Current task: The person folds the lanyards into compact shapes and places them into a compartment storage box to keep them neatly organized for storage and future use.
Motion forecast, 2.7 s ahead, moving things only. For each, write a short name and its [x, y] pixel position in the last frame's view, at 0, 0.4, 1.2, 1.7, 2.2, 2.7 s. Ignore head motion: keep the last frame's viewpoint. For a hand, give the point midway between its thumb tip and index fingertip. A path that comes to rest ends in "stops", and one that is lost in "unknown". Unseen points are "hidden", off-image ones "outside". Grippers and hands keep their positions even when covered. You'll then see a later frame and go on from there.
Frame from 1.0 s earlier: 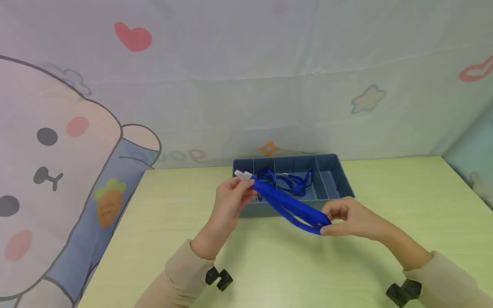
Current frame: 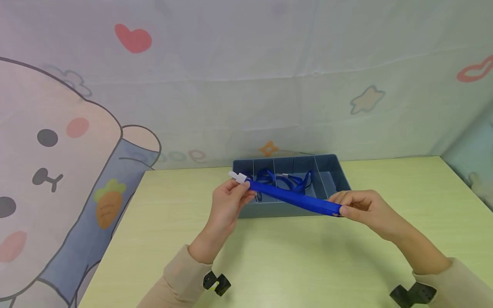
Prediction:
left hand: [247, 182] [247, 183] [249, 185] [249, 186] [250, 187] [258, 188]
right hand: [332, 208] [338, 201] [331, 192] [336, 191] [334, 188] [330, 190]

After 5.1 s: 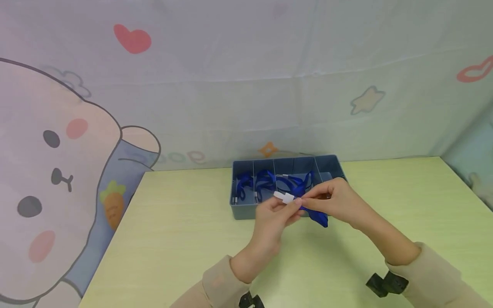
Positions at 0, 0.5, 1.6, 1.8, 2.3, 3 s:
left hand: [295, 197] [287, 197] [289, 200] [284, 200] stops
right hand: [296, 200] [307, 204] [312, 197] [313, 204] [321, 203] [310, 194]

